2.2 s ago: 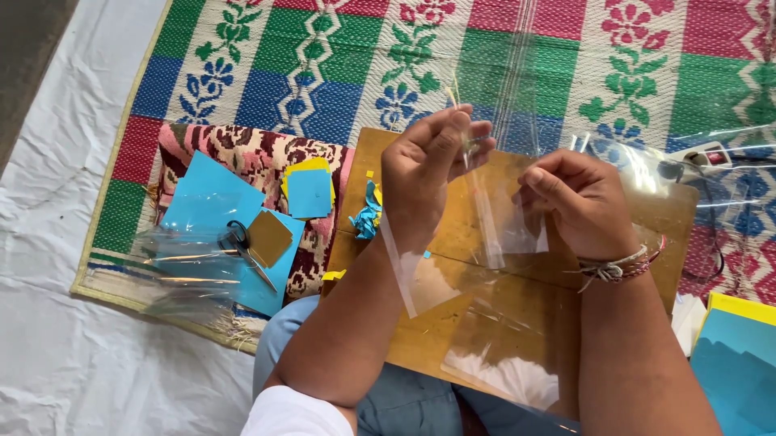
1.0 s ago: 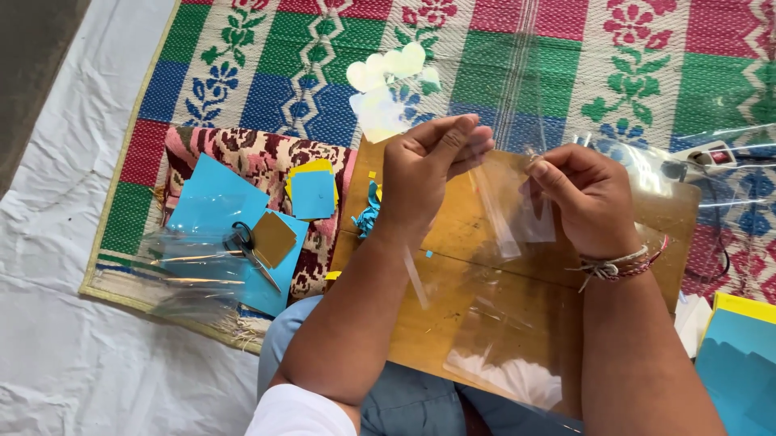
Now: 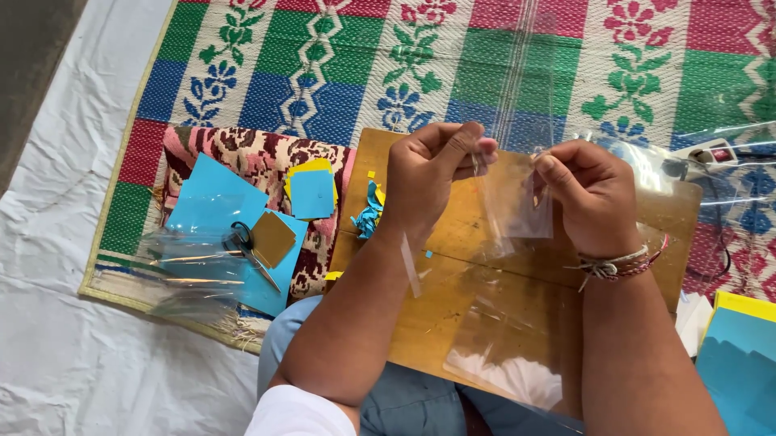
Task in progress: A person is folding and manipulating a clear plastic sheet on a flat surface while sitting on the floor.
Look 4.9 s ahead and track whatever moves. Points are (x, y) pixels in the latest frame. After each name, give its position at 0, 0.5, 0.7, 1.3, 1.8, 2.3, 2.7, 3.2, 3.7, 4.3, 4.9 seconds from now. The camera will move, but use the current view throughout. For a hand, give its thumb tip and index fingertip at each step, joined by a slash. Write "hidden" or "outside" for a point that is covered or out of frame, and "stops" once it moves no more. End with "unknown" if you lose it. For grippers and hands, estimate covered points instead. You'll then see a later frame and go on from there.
clear plastic sheet: (495, 163) (497, 163) (503, 157) (504, 157) (518, 157) (519, 157) (520, 158) (524, 156) (529, 157) stops
left hand: (472, 130)/(478, 137) (473, 134)/(480, 133) (485, 140)/(489, 131) (484, 141)/(489, 148) (499, 150)/(508, 146) (483, 136)/(506, 147) (501, 152)/(511, 157) (493, 145)/(512, 152) (505, 157)/(509, 171) (511, 168)/(516, 175) (514, 169)/(518, 174)
right hand: (544, 164)/(540, 165) (547, 163)/(544, 163) (551, 159)/(549, 161) (548, 162)/(546, 163) (558, 156)/(559, 158) (557, 157)/(556, 158) (559, 156)/(560, 158) (563, 155)/(563, 154) (567, 153)/(568, 153) (570, 151)/(569, 150) (575, 147)/(575, 144)

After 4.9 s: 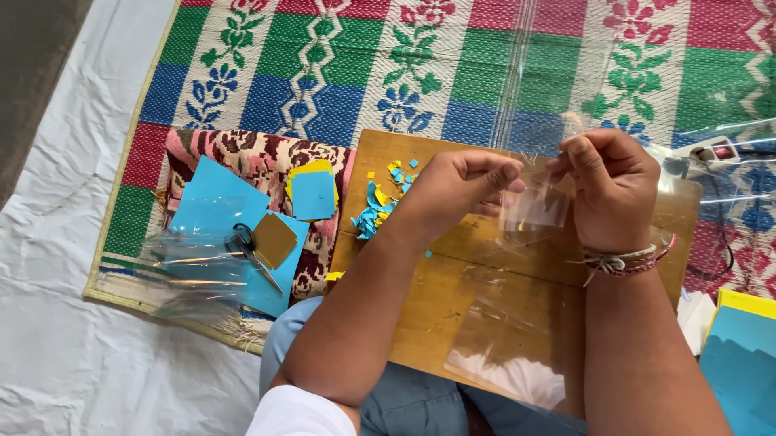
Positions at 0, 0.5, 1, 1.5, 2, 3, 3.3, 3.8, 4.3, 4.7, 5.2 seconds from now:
clear plastic sheet: (531, 155) (533, 155) (536, 157) (540, 160) (540, 161) (545, 164) (543, 163) (500, 175) (519, 152) (535, 103) (498, 108)
left hand: (513, 167)/(518, 173) (505, 167)/(513, 181) (512, 178)/(516, 187) (511, 179)/(515, 185) (512, 180)/(514, 187) (521, 186)/(517, 199) (516, 181)/(512, 202) (491, 144)/(515, 157) (450, 124)/(449, 88) (405, 116)/(426, 80) (448, 138)/(421, 75)
right hand: (575, 145)/(575, 142) (572, 144)/(571, 144) (580, 141)/(580, 141) (589, 136)/(591, 139) (593, 136)/(593, 138) (614, 127)/(611, 130) (608, 127)/(605, 131) (539, 164)/(531, 166) (630, 156)/(545, 116) (667, 177)/(594, 90) (556, 157)/(571, 98)

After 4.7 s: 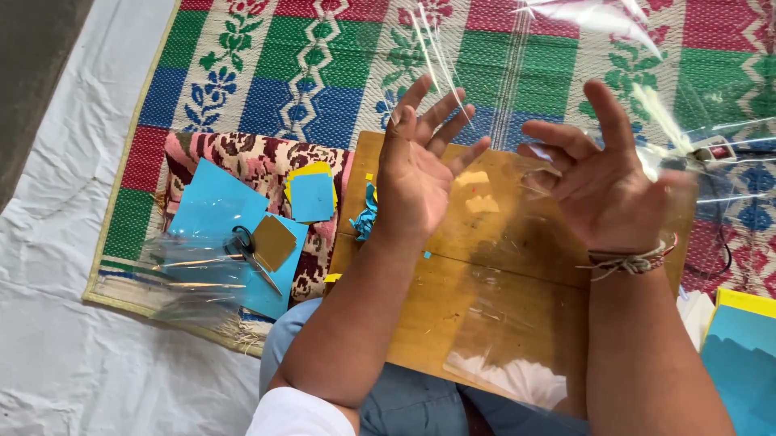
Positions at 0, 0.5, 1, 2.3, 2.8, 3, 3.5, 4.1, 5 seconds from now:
clear plastic sheet: (533, 103) (497, 108) (497, 120) (445, 157) (457, 163) (469, 163) (503, 144) (509, 138) (519, 144)
left hand: (403, 116)/(425, 81) (447, 138)/(419, 75) (457, 133)/(465, 91) (353, 114)/(447, 71) (371, 113)/(465, 76) (412, 131)/(467, 83) (469, 144)/(485, 94) (489, 147)/(493, 129) (498, 155)/(506, 121)
right hand: (666, 176)/(593, 90) (555, 156)/(570, 97) (538, 183)/(529, 135) (524, 229)/(506, 153) (514, 190)/(553, 140) (509, 194)/(524, 132) (524, 183)/(544, 123) (511, 206)/(518, 134) (521, 192)/(535, 136)

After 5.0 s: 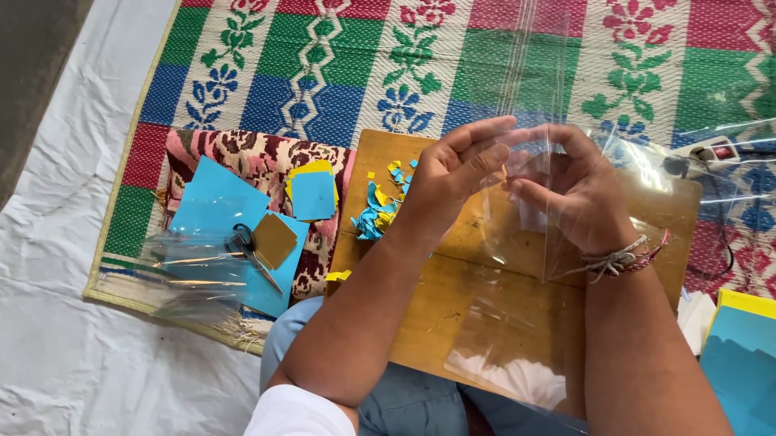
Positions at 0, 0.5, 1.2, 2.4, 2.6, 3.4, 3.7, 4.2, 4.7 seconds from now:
clear plastic sheet: (521, 145) (522, 144) (517, 146) (532, 129) (539, 130) (582, 130) (569, 136) (556, 146) (549, 149)
left hand: (500, 156)/(508, 122) (500, 160)/(512, 122) (471, 139)/(506, 121) (420, 120)/(497, 114) (420, 119)/(501, 118) (542, 198)/(543, 155) (515, 168)/(518, 171) (509, 163)/(512, 170) (512, 157)/(524, 158)
right hand: (523, 193)/(537, 137) (521, 193)/(537, 137) (519, 191)/(534, 137) (545, 169)/(568, 139) (552, 166)/(577, 137) (581, 147)/(609, 118) (557, 160)/(587, 134) (578, 138)/(590, 123) (576, 141)/(586, 123)

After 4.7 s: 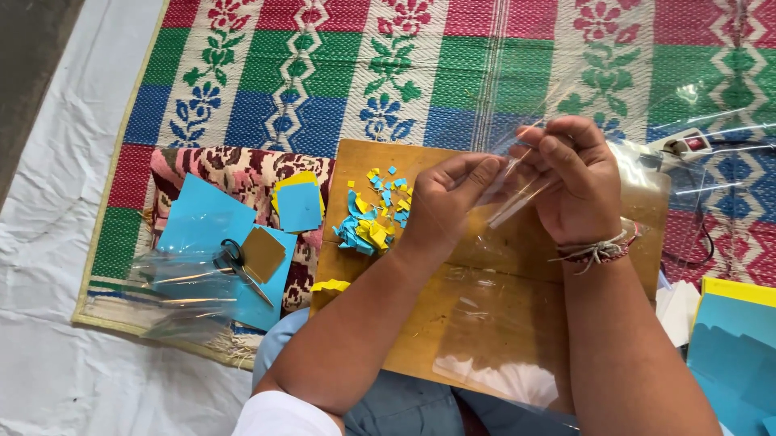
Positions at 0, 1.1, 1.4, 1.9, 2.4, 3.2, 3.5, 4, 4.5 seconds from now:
clear plastic sheet: (527, 151) (531, 165) (533, 159) (529, 155) (538, 155) (537, 155) (540, 156) stops
left hand: (491, 160)/(503, 161) (489, 160)/(495, 155) (492, 161)/(497, 149) (471, 151)/(476, 142) (471, 157)/(475, 144) (475, 159)/(480, 147) (478, 159)/(485, 147) stops
right hand: (553, 142)/(562, 125) (550, 137)/(570, 126) (553, 137)/(575, 130) (621, 125)/(594, 112) (644, 115)/(619, 107) (650, 114)/(624, 112) (654, 115)/(629, 112) stops

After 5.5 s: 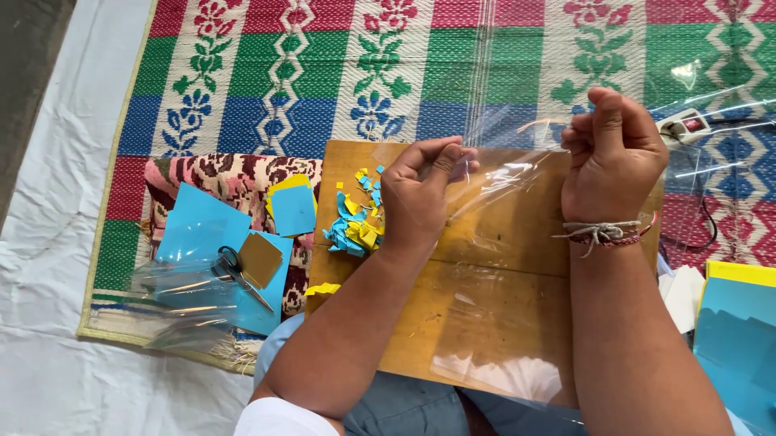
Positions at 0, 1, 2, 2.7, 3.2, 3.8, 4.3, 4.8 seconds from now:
clear plastic sheet: (521, 145) (523, 145) (514, 139) (512, 133) (503, 133) stops
left hand: (455, 152)/(458, 142) (453, 152)/(458, 142) (449, 148)/(452, 138) (443, 147)/(444, 136) (442, 146)/(443, 135) (444, 146)/(443, 133) (437, 141)/(441, 132) (436, 142)/(441, 131)
right hand: (615, 98)/(601, 95) (608, 102)/(613, 104) (590, 108)/(584, 109) (574, 116)/(559, 108) (558, 122)/(542, 105) (540, 124)/(533, 106) (545, 120)/(528, 116) (540, 127)/(518, 124)

